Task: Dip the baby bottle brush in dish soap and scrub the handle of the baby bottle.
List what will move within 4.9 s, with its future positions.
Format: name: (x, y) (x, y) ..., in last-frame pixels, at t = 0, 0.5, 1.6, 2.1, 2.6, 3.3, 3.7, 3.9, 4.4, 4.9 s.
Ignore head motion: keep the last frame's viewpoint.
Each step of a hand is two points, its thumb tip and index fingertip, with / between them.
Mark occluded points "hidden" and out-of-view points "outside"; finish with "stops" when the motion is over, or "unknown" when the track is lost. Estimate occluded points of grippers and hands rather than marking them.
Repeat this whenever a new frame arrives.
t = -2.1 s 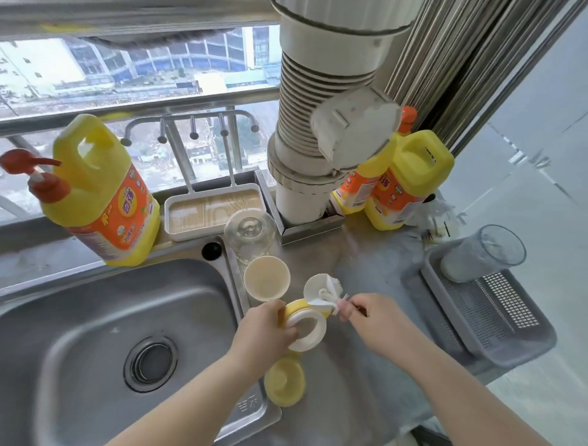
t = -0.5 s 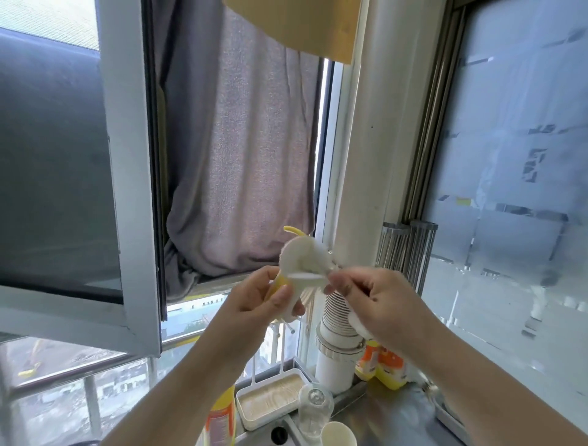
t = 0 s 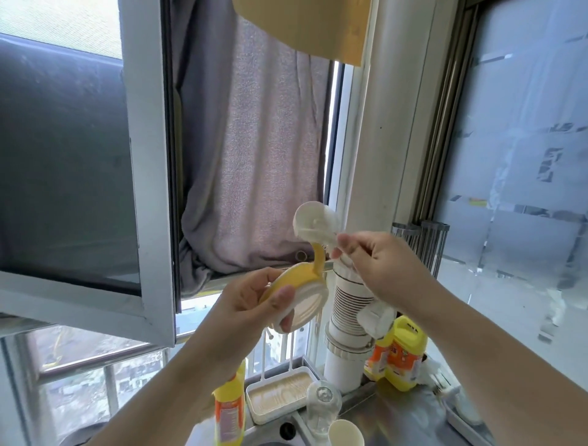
yellow and white baby bottle handle ring: (297, 294) (276, 272) (291, 279) (269, 263) (273, 250) (266, 247) (257, 254) (245, 264) (267, 265) (255, 263)
white long-handled bottle brush: (321, 230) (318, 251) (324, 235) (300, 220) (304, 215) (296, 213) (295, 220) (279, 241) (281, 210) (295, 238)
left hand: (299, 287)/(308, 294) (282, 295)/(288, 290) (260, 284)/(268, 265) (273, 271)/(265, 271) (275, 260)/(271, 257) (267, 254)/(267, 252) (253, 256)/(252, 266) (258, 267)/(258, 273) (265, 274)/(272, 283) (253, 265)/(263, 268)
right hand: (335, 236)/(327, 261) (332, 266)/(320, 288) (305, 285)/(313, 276) (304, 241)/(300, 249) (319, 234)/(309, 253) (313, 234)/(301, 251) (312, 237)/(300, 257) (295, 257)/(296, 283) (296, 222)/(285, 246) (308, 256)/(297, 258)

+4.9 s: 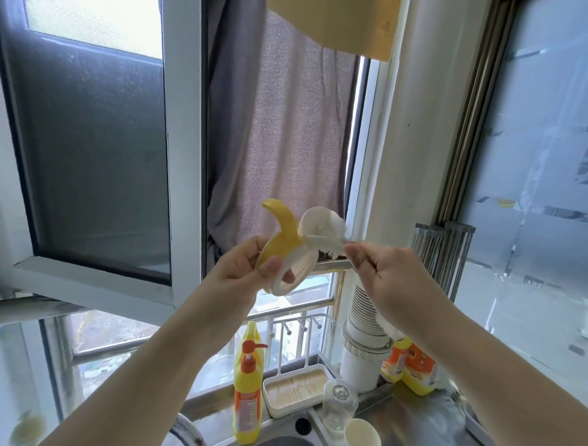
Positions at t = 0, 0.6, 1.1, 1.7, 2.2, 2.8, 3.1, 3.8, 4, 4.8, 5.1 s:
yellow and white baby bottle handle ring: (287, 257) (282, 248) (277, 245) (274, 245) (302, 291) (292, 269) (294, 274) (282, 258) (294, 265) (288, 279) (284, 281)
white long-handled bottle brush: (326, 234) (325, 223) (324, 234) (322, 230) (318, 240) (326, 244) (312, 249) (343, 242) (320, 231) (314, 251) (325, 247)
left hand: (286, 258)/(294, 262) (279, 246)/(280, 257) (274, 254)/(289, 242) (265, 226)/(281, 239) (298, 278)/(284, 254) (295, 267)/(287, 271) (292, 267)/(292, 269) (262, 238)/(279, 249) (286, 257)/(289, 269) (280, 254)/(286, 271) (286, 265)/(289, 278)
right hand: (340, 252)/(326, 254) (339, 246)/(338, 277) (335, 255)/(326, 270) (319, 259)/(327, 279) (311, 284)/(321, 289) (340, 262)/(335, 275) (333, 263)/(330, 275) (363, 261)/(354, 265) (344, 248)/(336, 265) (332, 266)/(329, 279) (346, 259)/(334, 273)

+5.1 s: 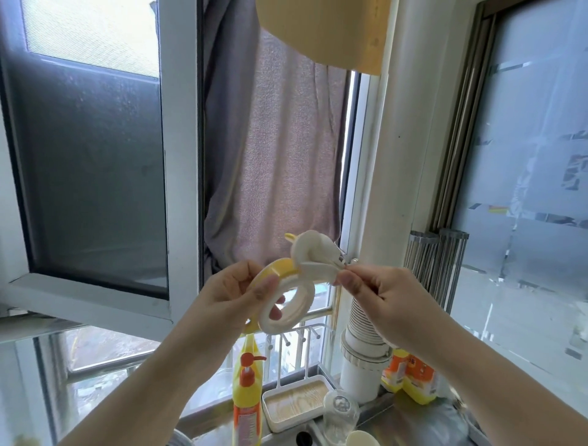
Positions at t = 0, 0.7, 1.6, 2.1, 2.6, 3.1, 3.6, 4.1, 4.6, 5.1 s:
yellow and white baby bottle handle ring: (280, 293) (287, 278) (271, 301) (264, 292) (255, 285) (249, 283) (252, 292) (249, 276) (244, 279) (244, 272)
white long-handled bottle brush: (320, 258) (351, 246) (299, 298) (294, 269) (283, 262) (278, 281) (276, 318) (273, 299) (274, 281) (395, 283)
left hand: (282, 278)/(285, 290) (292, 278)/(250, 249) (286, 322)/(287, 265) (278, 304)/(286, 260) (267, 297)/(276, 253) (269, 318)/(273, 252) (269, 357)/(269, 252) (260, 311)/(259, 232) (259, 315)/(267, 245) (259, 302)/(263, 236)
right hand: (340, 271)/(330, 284) (319, 284)/(323, 298) (306, 300)/(309, 313) (321, 277)/(323, 277) (313, 270)/(308, 266) (287, 288)/(296, 303) (281, 305)/(283, 343) (278, 290)/(277, 323) (279, 280)/(290, 292) (288, 270)/(299, 284)

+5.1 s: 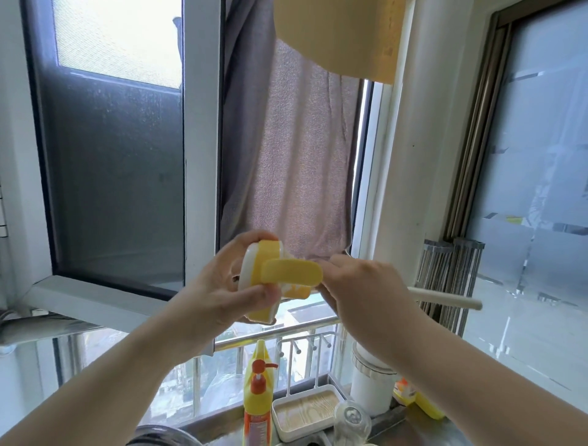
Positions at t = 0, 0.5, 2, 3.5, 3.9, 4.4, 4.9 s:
yellow and white baby bottle handle ring: (265, 280) (263, 297) (261, 290) (323, 255) (309, 257) (310, 239) (308, 255)
white long-handled bottle brush: (413, 294) (287, 320) (275, 326) (329, 284) (328, 240) (331, 276) (317, 277)
left hand: (280, 311)/(282, 245) (277, 358)/(277, 255) (275, 282)/(283, 259) (346, 261)/(337, 227) (335, 243)/(331, 229) (341, 274)/(317, 210) (340, 234)/(336, 225)
right hand: (305, 279)/(315, 292) (288, 315)/(289, 346) (282, 306)/(287, 336) (331, 270)/(338, 300) (342, 251)/(356, 260) (327, 259)/(325, 299) (325, 270)/(332, 300)

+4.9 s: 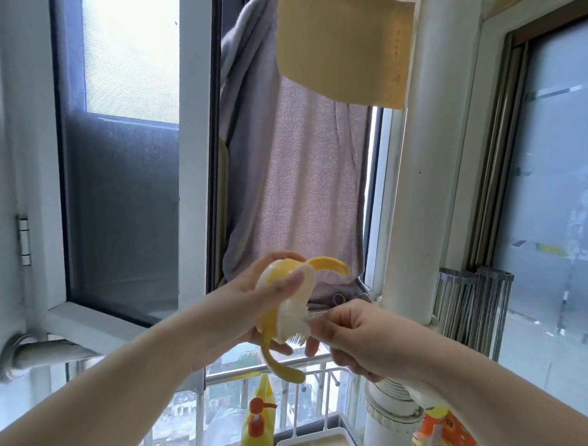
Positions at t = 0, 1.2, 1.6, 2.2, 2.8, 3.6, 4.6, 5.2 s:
yellow and white baby bottle handle ring: (280, 302) (293, 279) (290, 278) (281, 281) (283, 284) (289, 302) (287, 302) (278, 302)
white long-handled bottle brush: (296, 322) (307, 319) (303, 312) (297, 328) (302, 328) (307, 283) (312, 311) (328, 316)
left hand: (311, 280)/(315, 267) (320, 306)/(311, 222) (309, 329)/(315, 248) (310, 300)/(309, 252) (314, 328)/(303, 247) (299, 268)/(317, 262) (316, 353)/(306, 262) (315, 329)/(288, 283)
right hand: (304, 314)/(312, 348) (308, 297)/(306, 343) (302, 302)/(308, 345) (303, 307)/(303, 356) (297, 311)/(298, 356) (309, 298)/(325, 317) (321, 304)/(317, 346) (348, 323)/(354, 348)

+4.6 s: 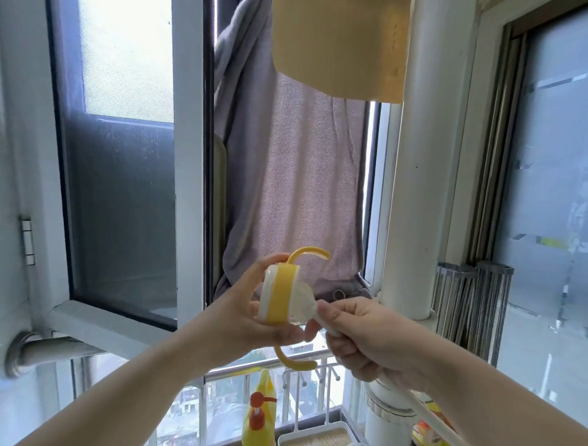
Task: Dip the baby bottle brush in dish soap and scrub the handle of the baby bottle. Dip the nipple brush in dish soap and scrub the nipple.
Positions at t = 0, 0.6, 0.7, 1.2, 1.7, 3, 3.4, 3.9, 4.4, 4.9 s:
yellow and white baby bottle handle ring: (279, 295) (272, 296) (275, 291) (293, 318) (301, 319) outside outside stops
white long-handled bottle brush: (304, 304) (321, 309) (324, 300) (318, 286) (329, 288) outside outside outside outside (328, 410)
translucent yellow bottle cap: hidden hidden hidden hidden hidden outside outside outside outside (311, 434)
left hand: (308, 344)/(299, 257) (308, 321)/(282, 277) (309, 316)/(282, 269) (316, 371)/(303, 287) (326, 373)/(305, 291) outside outside outside outside (323, 445)/(319, 419)
right hand: (313, 297)/(309, 338) (340, 316)/(346, 340) (343, 310)/(348, 334) (332, 290)/(347, 329) (341, 293)/(351, 336) outside outside outside outside (344, 429)/(332, 441)

